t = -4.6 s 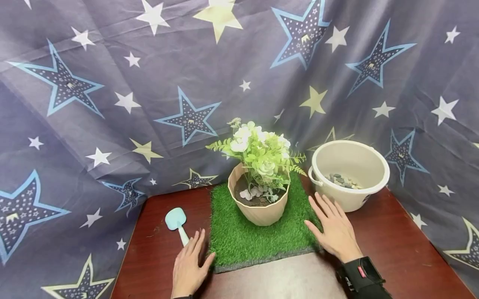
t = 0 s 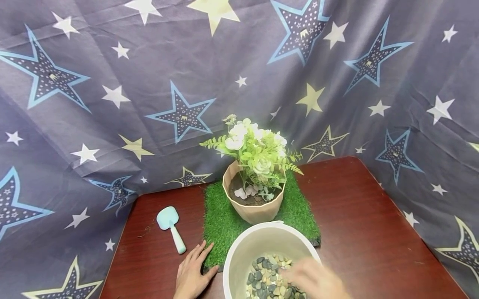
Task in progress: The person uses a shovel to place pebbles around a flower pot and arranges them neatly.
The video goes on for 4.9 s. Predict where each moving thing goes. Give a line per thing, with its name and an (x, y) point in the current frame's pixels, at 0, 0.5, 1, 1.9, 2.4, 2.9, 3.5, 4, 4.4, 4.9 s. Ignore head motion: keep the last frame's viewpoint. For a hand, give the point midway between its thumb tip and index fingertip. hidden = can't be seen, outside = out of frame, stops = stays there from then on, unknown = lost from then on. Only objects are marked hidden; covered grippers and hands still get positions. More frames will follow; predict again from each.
small light blue shovel: (171, 226) (171, 226) (171, 226) (171, 225) (167, 216) (186, 212) (208, 217) (234, 205) (245, 200) (248, 199)
left hand: (209, 252) (208, 254) (190, 241) (170, 243) (164, 238) (179, 243) (195, 250) (206, 236) (213, 228) (215, 226)

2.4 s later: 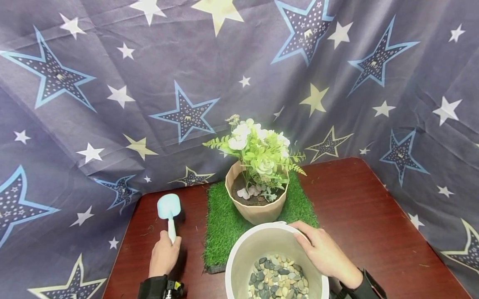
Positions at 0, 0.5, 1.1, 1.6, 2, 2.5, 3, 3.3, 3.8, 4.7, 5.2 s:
small light blue shovel: (170, 215) (189, 211) (210, 217) (237, 205) (247, 200) (250, 199) (255, 200) (258, 200) (264, 190) (288, 186) (280, 191)
left hand: (167, 237) (182, 242) (198, 249) (208, 235) (216, 227) (218, 226) (221, 226) (224, 226) (228, 217) (218, 211) (231, 205)
right hand: (279, 229) (279, 229) (279, 230) (279, 229) (279, 229) (282, 220) (271, 189) (266, 196) (274, 181) (272, 174) (268, 182)

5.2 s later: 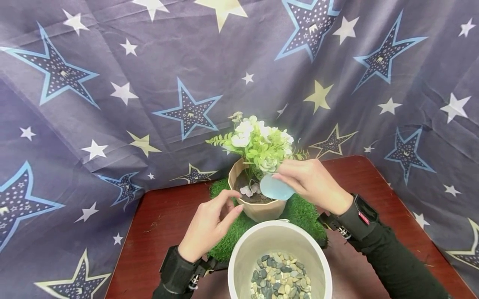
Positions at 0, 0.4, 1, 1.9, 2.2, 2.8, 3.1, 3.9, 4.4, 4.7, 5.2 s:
small light blue shovel: (283, 189) (276, 197) (270, 200) (271, 196) (271, 197) (271, 198) (270, 198) (275, 198) (273, 203) (275, 205) (274, 227)
left hand: (234, 202) (251, 202) (248, 203) (233, 200) (234, 201) (237, 200) (237, 200) (227, 208) (238, 242) stops
right hand: (272, 180) (264, 187) (259, 190) (275, 190) (276, 205) (280, 206) (275, 208) (285, 207) (287, 209) (293, 211) (287, 223)

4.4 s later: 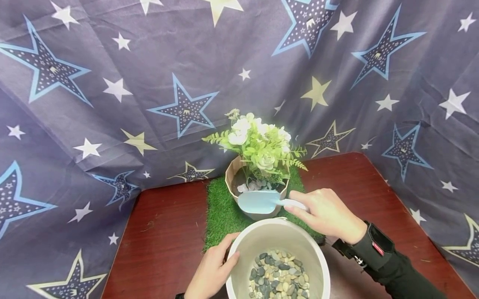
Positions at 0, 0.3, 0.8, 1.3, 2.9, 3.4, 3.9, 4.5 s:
small light blue shovel: (271, 202) (273, 204) (272, 226) (276, 249) (271, 256) (277, 260) (275, 264) (268, 267)
right hand: (285, 207) (290, 209) (285, 222) (280, 238) (268, 241) (269, 243) (272, 248) (269, 259)

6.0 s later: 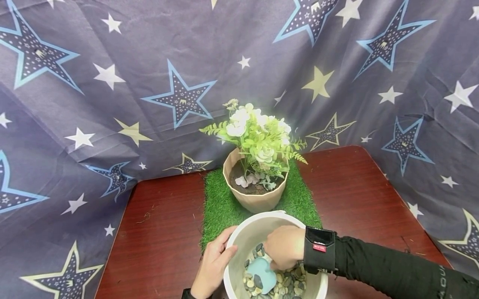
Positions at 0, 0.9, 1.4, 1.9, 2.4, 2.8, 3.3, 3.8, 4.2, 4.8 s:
small light blue shovel: (263, 271) (262, 276) (263, 277) (259, 280) (262, 278) (262, 274) (265, 274) (276, 256) (298, 222) (316, 194)
scoopful of pebbles: (254, 282) (252, 287) (252, 291) (251, 293) (249, 292) (244, 286) (246, 288) (257, 267) (278, 229) (297, 195)
right hand: (266, 262) (267, 266) (269, 269) (265, 272) (272, 267) (275, 265) (282, 264) (295, 250) (315, 224) (329, 201)

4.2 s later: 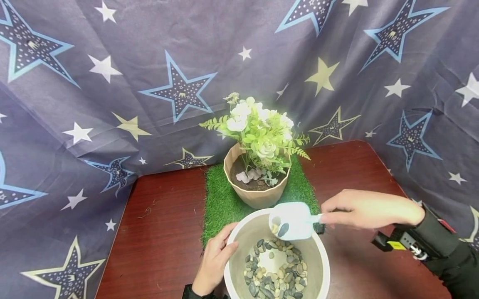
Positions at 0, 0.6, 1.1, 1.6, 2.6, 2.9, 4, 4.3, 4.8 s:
small light blue shovel: (300, 220) (318, 191) (320, 177) (315, 178) (313, 177) (312, 176) (306, 170) stops
scoopful of pebbles: (279, 227) (299, 192) (304, 175) (301, 176) stops
right hand: (318, 222) (332, 198) (328, 186) (318, 187) (314, 182) (311, 179) (307, 169) stops

